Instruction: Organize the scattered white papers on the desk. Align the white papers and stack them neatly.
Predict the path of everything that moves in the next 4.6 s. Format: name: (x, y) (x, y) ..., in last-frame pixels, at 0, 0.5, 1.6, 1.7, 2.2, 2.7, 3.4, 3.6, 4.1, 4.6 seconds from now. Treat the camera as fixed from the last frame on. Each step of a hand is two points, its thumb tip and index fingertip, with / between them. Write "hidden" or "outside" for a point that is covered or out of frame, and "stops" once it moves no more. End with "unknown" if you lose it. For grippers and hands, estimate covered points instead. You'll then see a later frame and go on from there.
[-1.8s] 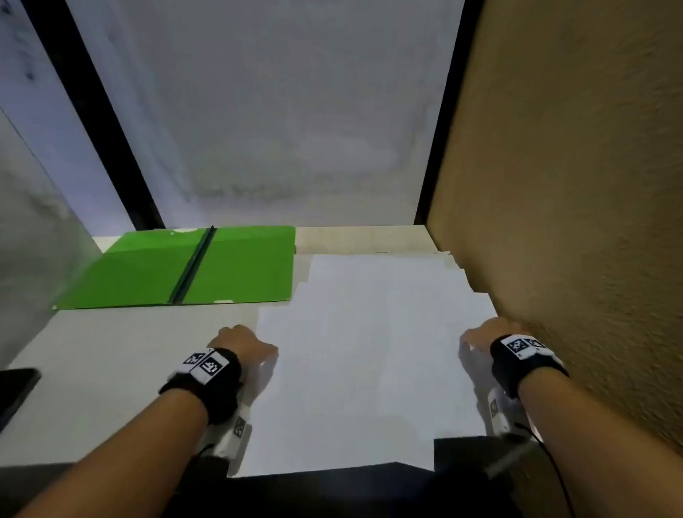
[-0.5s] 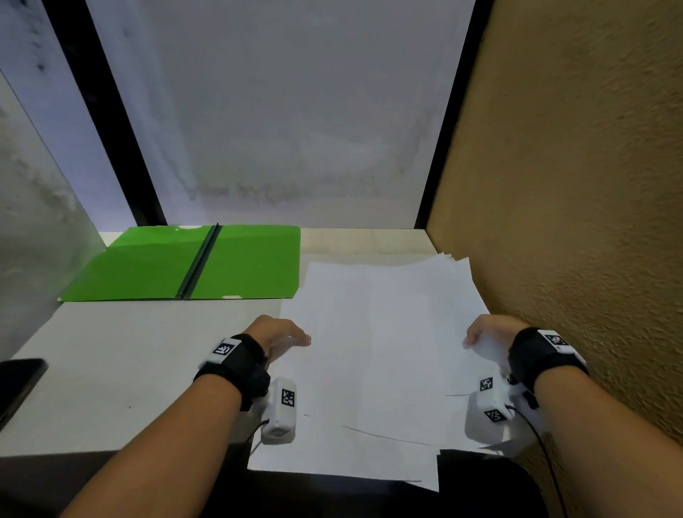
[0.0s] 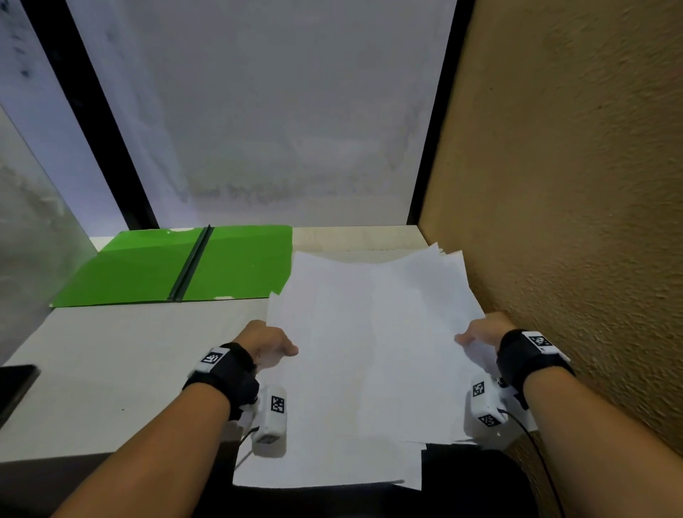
stack of white papers: (374, 361) (374, 337) (369, 333) (367, 333) (351, 365) (360, 367) (366, 363) (365, 366) (358, 318) (365, 217)
left hand: (302, 350)/(265, 335) (296, 346)/(271, 343) (295, 356)/(276, 344) (293, 355)/(275, 345) (283, 315)/(275, 321) (288, 328)/(278, 329) (309, 330)/(300, 331) (314, 337)/(296, 319) (297, 324)/(310, 291) (298, 260)/(301, 241)
right hand: (459, 339)/(478, 331) (480, 277)/(475, 271) (491, 190)/(488, 171) (470, 189)/(475, 162) (427, 345)/(435, 342) (425, 340)/(435, 344) (424, 334)/(433, 337) (414, 331)/(424, 336) (412, 337)/(426, 336) (409, 258)/(411, 241)

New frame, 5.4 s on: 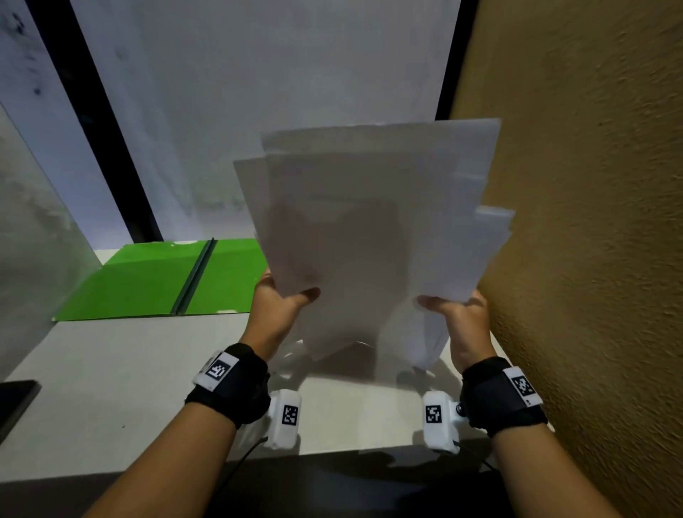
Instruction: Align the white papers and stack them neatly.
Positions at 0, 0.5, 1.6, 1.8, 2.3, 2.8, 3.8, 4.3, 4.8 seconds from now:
stack of white papers: (368, 248) (385, 233) (390, 291) (386, 275) (389, 283) (382, 274) (379, 289) (379, 295) (383, 290)
left hand: (317, 292)/(301, 266) (324, 281)/(314, 258) (343, 296)/(331, 255) (338, 276)/(328, 251) (343, 289)/(331, 264) (335, 275)/(322, 247) (330, 284)/(321, 256) (332, 300)/(312, 274) (330, 310)/(323, 286)
right hand: (418, 302)/(433, 274) (427, 291)/(441, 272) (429, 305)/(432, 282) (430, 286)/(436, 263) (426, 305)/(431, 282) (426, 282)/(427, 277) (422, 296)/(429, 277) (413, 316)/(427, 291) (415, 324)/(425, 302)

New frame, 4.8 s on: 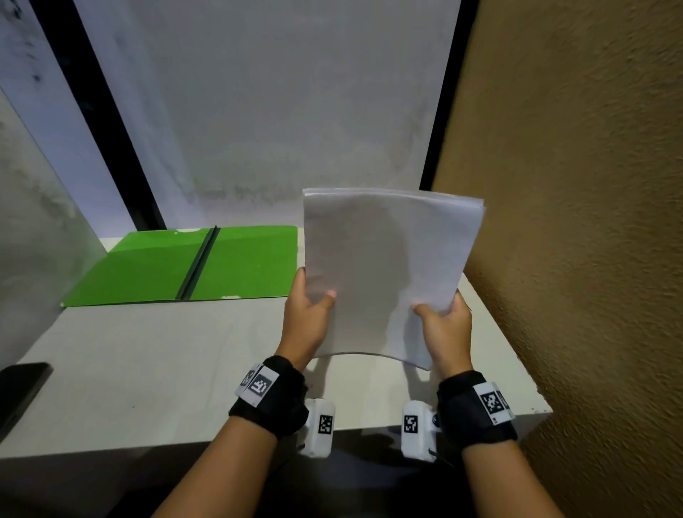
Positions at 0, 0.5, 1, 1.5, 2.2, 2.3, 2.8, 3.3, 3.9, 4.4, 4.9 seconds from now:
stack of white papers: (384, 274) (387, 256) (371, 272) (370, 305) (371, 307) (375, 300) (372, 312) (369, 310) (368, 303) stops
left hand: (332, 294)/(325, 270) (313, 272)/(323, 251) (303, 252)/(237, 206) (305, 295)/(294, 268) (306, 298)/(298, 278) (306, 296)/(300, 276) (306, 308)/(299, 281) (303, 309)/(296, 282) (306, 287)/(290, 265) (288, 289)/(299, 245) (291, 283)/(271, 254)
right hand: (416, 307)/(426, 286) (436, 250)/(503, 185) (438, 267)/(440, 252) (436, 321)/(438, 298) (437, 315)/(443, 291) (438, 309)/(444, 290) (442, 316)/(445, 293) (438, 319)/(442, 292) (433, 308)/(443, 283) (432, 308)/(443, 285) (441, 276)/(448, 272)

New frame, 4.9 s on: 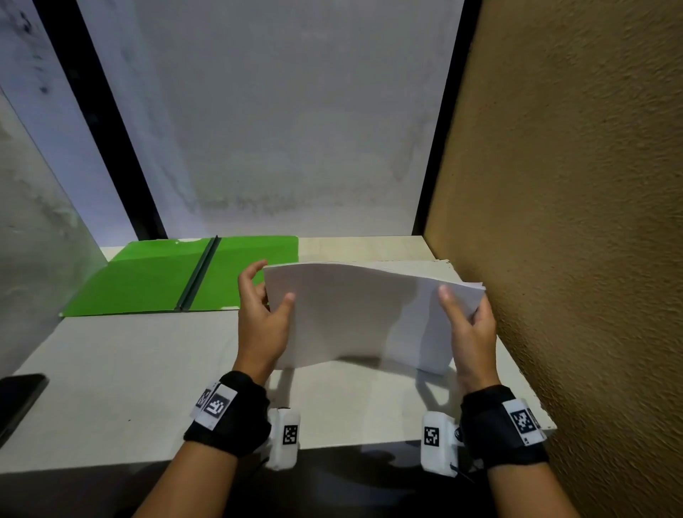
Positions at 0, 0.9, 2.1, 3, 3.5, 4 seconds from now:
stack of white papers: (368, 317) (353, 290) (365, 297) (368, 297) (361, 297) (361, 295)
left hand: (291, 295)/(272, 266) (318, 254)/(327, 243) (321, 309)/(290, 288) (307, 255)/(304, 219) (316, 293)/(307, 274) (316, 287)/(306, 267)
right hand: (442, 289)/(449, 284) (398, 275)/(382, 264) (397, 322)/(403, 307) (396, 323)/(402, 308) (394, 323)/(399, 312) (398, 309)/(407, 287)

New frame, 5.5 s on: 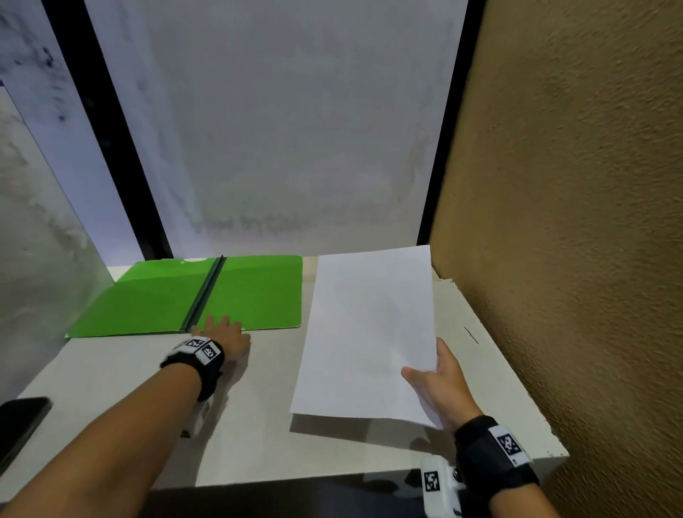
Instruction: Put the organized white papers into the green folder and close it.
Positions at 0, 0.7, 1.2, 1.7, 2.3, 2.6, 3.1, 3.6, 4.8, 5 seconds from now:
stack of white papers: (371, 333) (375, 343) (346, 347) (344, 353) (343, 358) (342, 360) (343, 361) (342, 361) hidden hidden
green folder: (203, 295) (264, 348) (281, 366) (278, 366) (278, 366) (277, 367) (279, 367) (283, 365) (347, 362) (346, 361)
left hand: (248, 335)/(236, 325) (275, 368)/(268, 335) (290, 384)/(289, 339) (283, 383)/(292, 345) (284, 381)/(293, 350) (273, 373)/(293, 368) (279, 376)/(289, 370) (205, 380)/(150, 365) (297, 373)/(284, 372) (290, 379)/(283, 378)
right hand: (404, 374)/(409, 341) (413, 376)/(414, 344) (385, 377)/(378, 350) (384, 378)/(378, 352) (383, 381)/(378, 356) (381, 379)/(380, 364) (394, 371)/(389, 366) (393, 357)/(391, 357) (416, 346)/(417, 359) (401, 368)/(408, 374)

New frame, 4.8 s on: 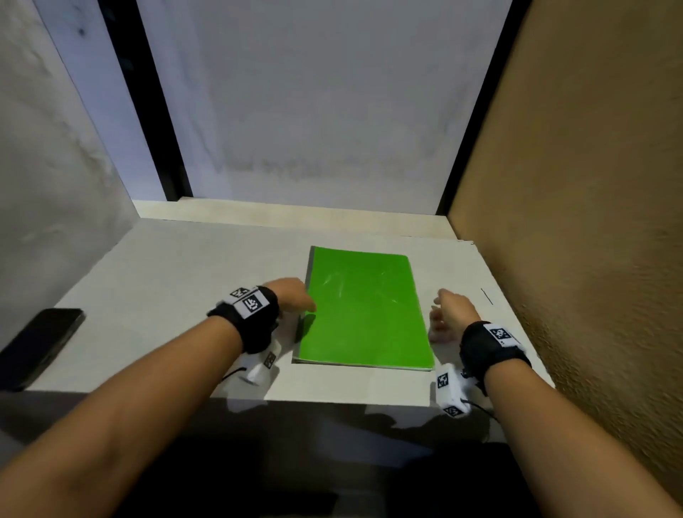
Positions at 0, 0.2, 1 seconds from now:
green folder: (363, 307) (361, 306) (259, 268)
left hand: (314, 311)/(301, 310) (306, 317)/(300, 316) (214, 271)/(203, 275)
right hand: (432, 299)/(431, 312) (414, 319)/(420, 325) (303, 276)/(311, 275)

